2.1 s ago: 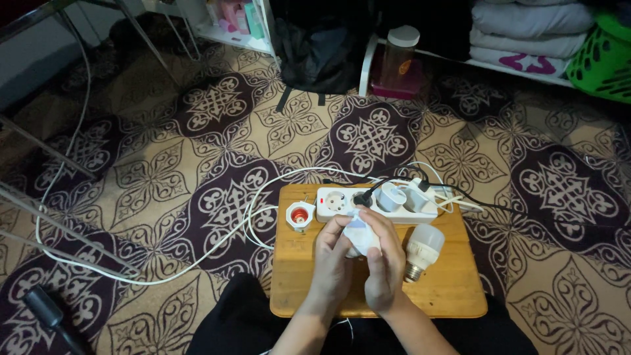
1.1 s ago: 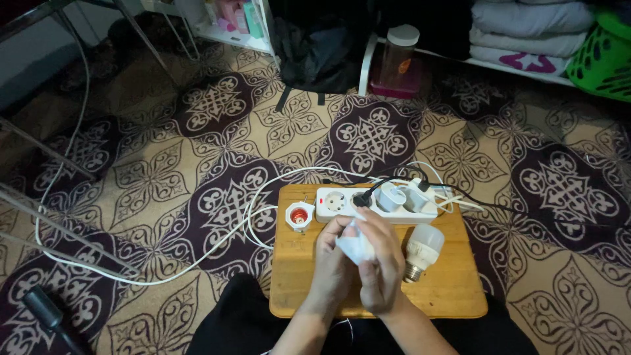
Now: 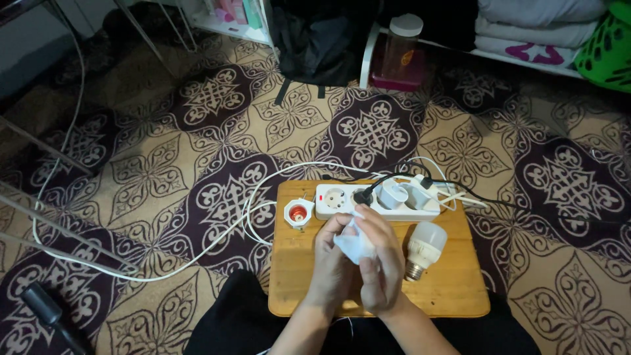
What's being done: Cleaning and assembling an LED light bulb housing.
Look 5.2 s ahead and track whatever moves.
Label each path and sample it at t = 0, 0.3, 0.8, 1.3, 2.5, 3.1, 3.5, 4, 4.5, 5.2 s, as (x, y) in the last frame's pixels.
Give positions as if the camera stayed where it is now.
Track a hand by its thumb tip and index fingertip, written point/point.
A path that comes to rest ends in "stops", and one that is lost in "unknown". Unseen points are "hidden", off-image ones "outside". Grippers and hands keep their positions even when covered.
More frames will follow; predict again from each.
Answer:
white tissue wipe: (356, 244) (357, 242) (363, 239) (365, 236) (366, 235) (363, 238) (360, 233) (365, 231) stops
right hand: (367, 255)/(360, 219) (366, 255)/(362, 218) (373, 250)/(366, 214) (381, 249)/(366, 213) (382, 245)/(365, 214) (368, 248)/(365, 218) (361, 243)/(362, 215) (374, 241)/(364, 211) (375, 241)/(363, 211) (365, 243)/(366, 212)

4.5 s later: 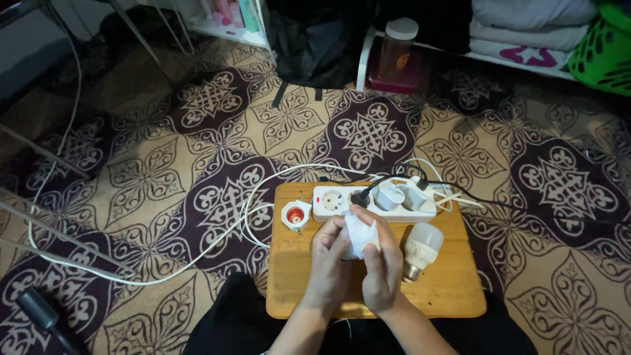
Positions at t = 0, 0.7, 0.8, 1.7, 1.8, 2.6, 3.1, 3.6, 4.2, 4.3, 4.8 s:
white tissue wipe: (362, 234) (361, 233) (357, 236) (361, 231) (355, 235) (364, 231) (372, 226) (367, 229) (354, 232) (349, 234) (347, 235)
left hand: (347, 232)/(353, 228) (346, 230)/(352, 220) (347, 227)/(352, 220) (342, 218)/(358, 212) (344, 220)/(356, 211) (348, 219)/(358, 219) (357, 225)/(361, 219) (348, 232)/(356, 220) (336, 229)/(346, 227) (341, 229)/(349, 225) (344, 231)/(350, 225)
right hand: (371, 245)/(359, 215) (361, 247)/(361, 215) (359, 249)/(358, 222) (371, 235)/(363, 215) (360, 245)/(360, 223) (373, 235)/(367, 218) (382, 230)/(373, 217) (375, 238)/(367, 217) (361, 238)/(350, 217) (353, 242)/(348, 218) (351, 247)/(345, 227)

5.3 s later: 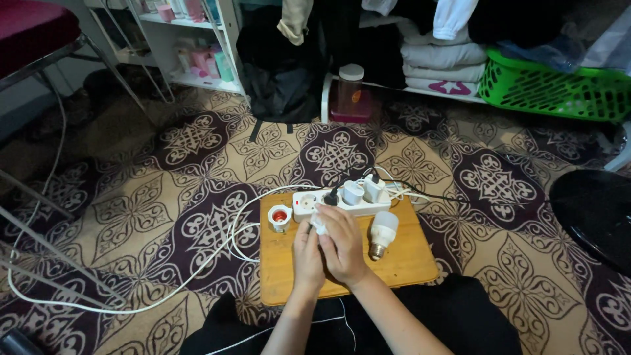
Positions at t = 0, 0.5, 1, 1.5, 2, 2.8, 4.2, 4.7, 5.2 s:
small LED bulb with bluish dome: (317, 226) (324, 227) (324, 229) (328, 231) (325, 239) (250, 263) (354, 212) (363, 210) (358, 217)
white tissue wipe: (318, 222) (327, 219) (335, 218) (341, 224) (338, 231) (264, 251) (378, 208) (389, 206) (388, 213)
white plug-in bulb socket adapter: (279, 218) (279, 218) (279, 218) (279, 218) (279, 218) (279, 218) (279, 212) (310, 227) (318, 228)
white digital timer: hidden hidden hidden outside outside hidden (173, 327) stops
left hand: (316, 224)/(325, 216) (316, 222)/(328, 221) (331, 229)/(327, 218) (330, 231)/(329, 218) (197, 300)/(184, 293) unknown
right hand: (321, 233)/(317, 215) (329, 226)/(326, 210) (346, 220)/(333, 211) (336, 231)/(341, 212) (331, 238)/(335, 223) (258, 259)/(261, 239) (372, 214)/(375, 196) (384, 211)/(381, 192) (377, 219)/(372, 197)

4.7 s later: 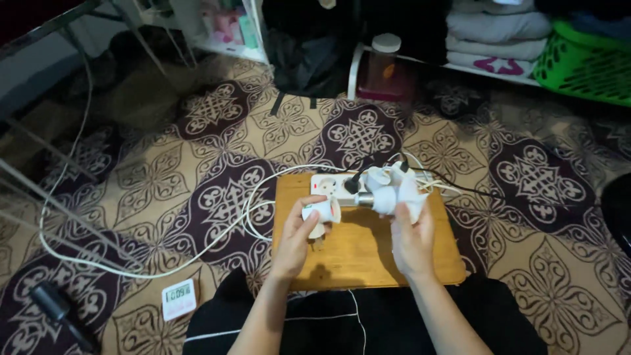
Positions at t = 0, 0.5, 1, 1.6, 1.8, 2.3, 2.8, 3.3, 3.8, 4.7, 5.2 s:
small LED bulb with bluish dome: (381, 200) (373, 208) (366, 212) (362, 214) (362, 215) (359, 216) (356, 220) (382, 207) (374, 220) (360, 225) (360, 226)
white tissue wipe: (410, 198) (408, 206) (398, 210) (392, 212) (393, 211) (390, 212) (386, 223) (417, 208) (406, 204) (388, 215) (388, 215)
white plug-in bulb socket adapter: (321, 213) (330, 214) (332, 217) (329, 224) (326, 226) (325, 228) (320, 230) (324, 233) (339, 231) (328, 243) (328, 243)
left hand: (316, 213)/(323, 201) (328, 217)/(331, 205) (334, 224)/(338, 209) (341, 228)/(340, 210) (343, 231)/(340, 207) (346, 234)/(338, 208) (346, 239)/(335, 215) (345, 239)/(343, 220) (354, 245)/(348, 215) (369, 261)/(344, 202) (367, 257)/(345, 205)
right hand: (403, 203)/(403, 181) (394, 212)/(392, 187) (384, 219)/(387, 190) (381, 223)/(383, 196) (381, 222)/(381, 196) (382, 220)/(376, 194) (368, 228)/(371, 200) (406, 209)/(398, 186) (398, 209)/(379, 190) (365, 231)/(363, 199) (367, 231)/(364, 204)

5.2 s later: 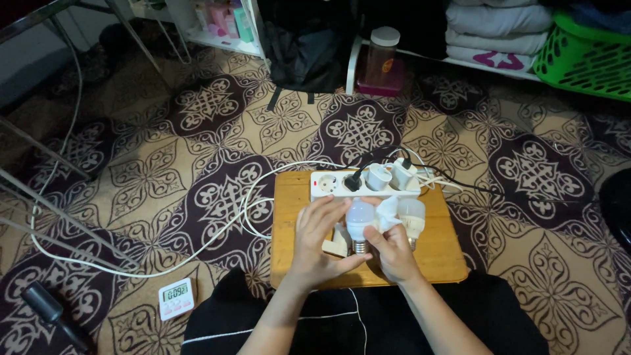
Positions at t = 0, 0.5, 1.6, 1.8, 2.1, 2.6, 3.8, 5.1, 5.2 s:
small LED bulb with bluish dome: (361, 223) (344, 206) (363, 223) (366, 221) (361, 229) (358, 240) (353, 239) (353, 220) (354, 221)
white tissue wipe: (388, 212) (392, 208) (354, 210) stops
left hand: (368, 255)/(347, 203) (347, 228)/(332, 195) (359, 242)/(355, 212) (363, 238)/(349, 208) (374, 245)/(353, 220) (345, 227)/(344, 244) (339, 224)/(344, 238) (357, 236)/(351, 203) (355, 238)/(350, 204)
right hand: (368, 228)/(364, 201) (377, 219)/(377, 189) (381, 220)/(370, 204) (387, 213)/(374, 203) (378, 218)/(369, 215) (371, 225)/(368, 231) (360, 227)/(365, 224) (367, 231)/(366, 203) (369, 233)/(369, 204)

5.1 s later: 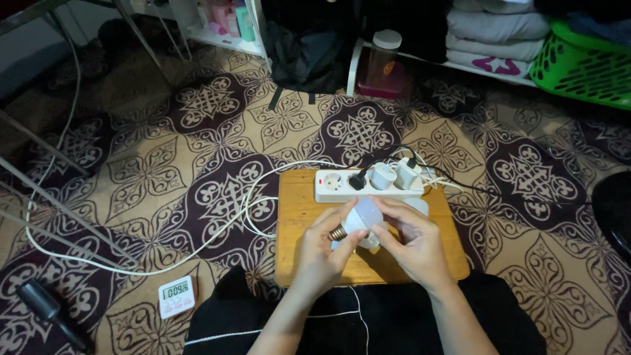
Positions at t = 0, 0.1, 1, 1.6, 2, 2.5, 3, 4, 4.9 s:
small LED bulb with bluish dome: (360, 218) (361, 219) (361, 226) (344, 215) (355, 214) (362, 216) (360, 218) (369, 229) (372, 230)
left hand: (364, 234)/(358, 201) (363, 236)/(358, 202) (358, 232)/(359, 206) (343, 219)/(332, 203) (361, 233)/(337, 189) (369, 240)/(341, 184) (368, 239)/(345, 189) (365, 236)/(359, 198) (365, 239)/(354, 199)
right hand: (373, 229)/(373, 202) (375, 231)/(375, 202) (355, 247)/(363, 202) (360, 242)/(366, 202) (368, 236)/(365, 203) (376, 232)/(368, 203) (374, 230)/(366, 212) (382, 241)/(366, 215) (385, 251)/(372, 209)

